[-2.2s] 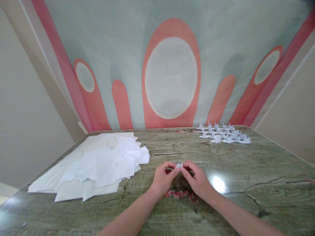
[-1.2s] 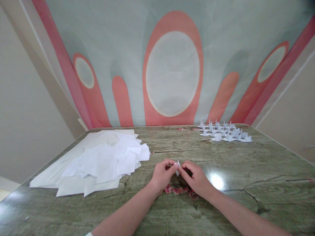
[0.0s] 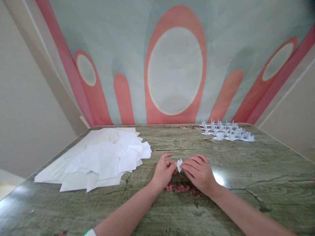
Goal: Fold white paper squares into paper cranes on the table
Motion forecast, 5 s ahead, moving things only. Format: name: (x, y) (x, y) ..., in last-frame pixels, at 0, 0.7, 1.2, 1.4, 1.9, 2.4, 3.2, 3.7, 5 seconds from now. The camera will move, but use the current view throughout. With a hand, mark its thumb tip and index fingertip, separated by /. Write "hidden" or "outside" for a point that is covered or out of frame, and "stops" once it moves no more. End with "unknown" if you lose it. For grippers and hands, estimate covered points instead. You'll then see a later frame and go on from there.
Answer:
white paper crane: (179, 165) (180, 166) (182, 164) (182, 164) (182, 164) (182, 164) (180, 131) (180, 131) (180, 164)
left hand: (177, 164)/(172, 156) (178, 172)/(182, 172) (180, 169)/(182, 169) (180, 169)/(181, 168) (181, 166)/(180, 167) (180, 166)/(179, 166) (179, 167)/(178, 167) (178, 167)/(177, 167) (179, 170)/(181, 168)
right hand: (185, 168)/(181, 168) (185, 169)/(182, 172) (186, 171)/(183, 171) (186, 169)/(183, 170) (185, 166)/(185, 170) (184, 166)/(186, 170) (186, 165)/(187, 168) (183, 155)/(182, 156) (188, 173)/(180, 171)

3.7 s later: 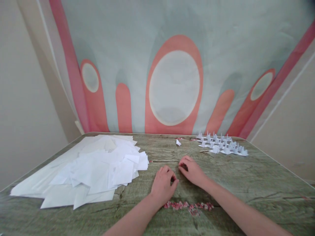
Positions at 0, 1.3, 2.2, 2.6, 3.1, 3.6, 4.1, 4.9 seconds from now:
white paper crane: (178, 142) (179, 178) (180, 177) (179, 177) stops
left hand: (177, 181)/(176, 181) (177, 184)/(180, 183) (178, 180)/(177, 181) (178, 180)/(176, 181) (178, 180)/(176, 180) (183, 192)/(181, 179) stops
right hand: (181, 168)/(181, 168) (188, 189)/(179, 185) (183, 179)/(184, 183) (183, 180)/(183, 181) (182, 178)/(182, 179) (181, 177)/(182, 179) (190, 182)/(180, 182) (184, 183)/(180, 184)

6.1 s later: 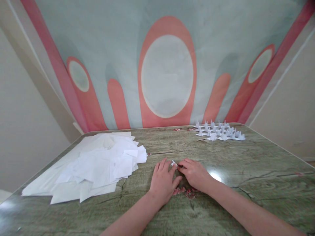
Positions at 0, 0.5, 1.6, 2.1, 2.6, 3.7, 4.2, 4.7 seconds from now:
white paper crane: (174, 164) (174, 164) (178, 170) (176, 169) (176, 173) (175, 170) stops
left hand: (180, 177)/(177, 166) (171, 168)/(171, 163) (173, 172)/(175, 169) (172, 171)/(174, 171) (175, 172)/(178, 171) (175, 168)/(177, 169) stops
right hand: (181, 172)/(178, 171) (180, 163)/(177, 161) (178, 172)/(181, 173) (180, 170)/(178, 167) (179, 169)/(177, 170) (179, 165)/(179, 168) stops

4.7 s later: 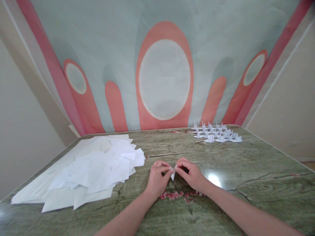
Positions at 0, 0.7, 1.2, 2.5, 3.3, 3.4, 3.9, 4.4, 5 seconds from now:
white paper crane: (173, 174) (173, 174) (173, 175) (172, 170) (173, 170) (174, 169) (174, 169) (174, 166) (171, 165)
left hand: (173, 171)/(175, 173) (173, 172)/(175, 174) (173, 172)/(176, 175) (171, 168)/(174, 171) (172, 169)/(171, 171) (172, 169)/(172, 170) (172, 169)/(172, 171) (171, 168)/(172, 169) (168, 166)/(169, 169)

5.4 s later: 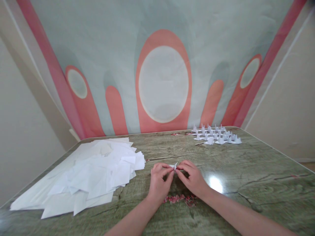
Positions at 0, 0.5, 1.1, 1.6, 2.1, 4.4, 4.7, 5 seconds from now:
white paper crane: (174, 167) (174, 171) (175, 171) (176, 171) (187, 154) (242, 146) stops
left hand: (172, 172)/(175, 170) (169, 174)/(175, 172) (167, 176)/(174, 174) (163, 178)/(169, 173) (164, 175)/(169, 172) (185, 188)/(194, 185) unknown
right hand: (178, 171)/(176, 171) (178, 172)/(178, 172) (178, 172)/(178, 174) (180, 174)/(180, 171) (192, 155)/(193, 157) (215, 142)/(214, 139) (155, 175)/(153, 169) (158, 180)/(155, 176)

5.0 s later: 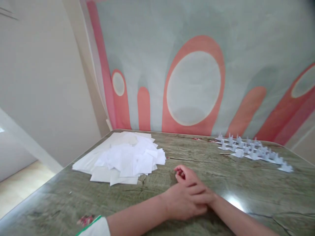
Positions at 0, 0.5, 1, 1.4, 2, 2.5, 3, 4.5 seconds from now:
white paper square: hidden hidden (149, 166) (184, 178) (195, 180) (196, 178) (195, 179) (194, 175)
left hand: (205, 212)/(206, 212) (150, 173)/(147, 160) (146, 165)/(148, 165) (181, 181)/(185, 181) (191, 188)/(193, 189) (187, 181)/(194, 178) (189, 188)/(195, 184) (188, 177)/(195, 175)
right hand: (179, 176)/(176, 172) (191, 181)/(188, 181) (191, 182)/(188, 182) (194, 186)/(191, 177) (204, 188)/(202, 190) (200, 179)/(203, 184) (201, 179)/(200, 180) (200, 182)/(195, 177)

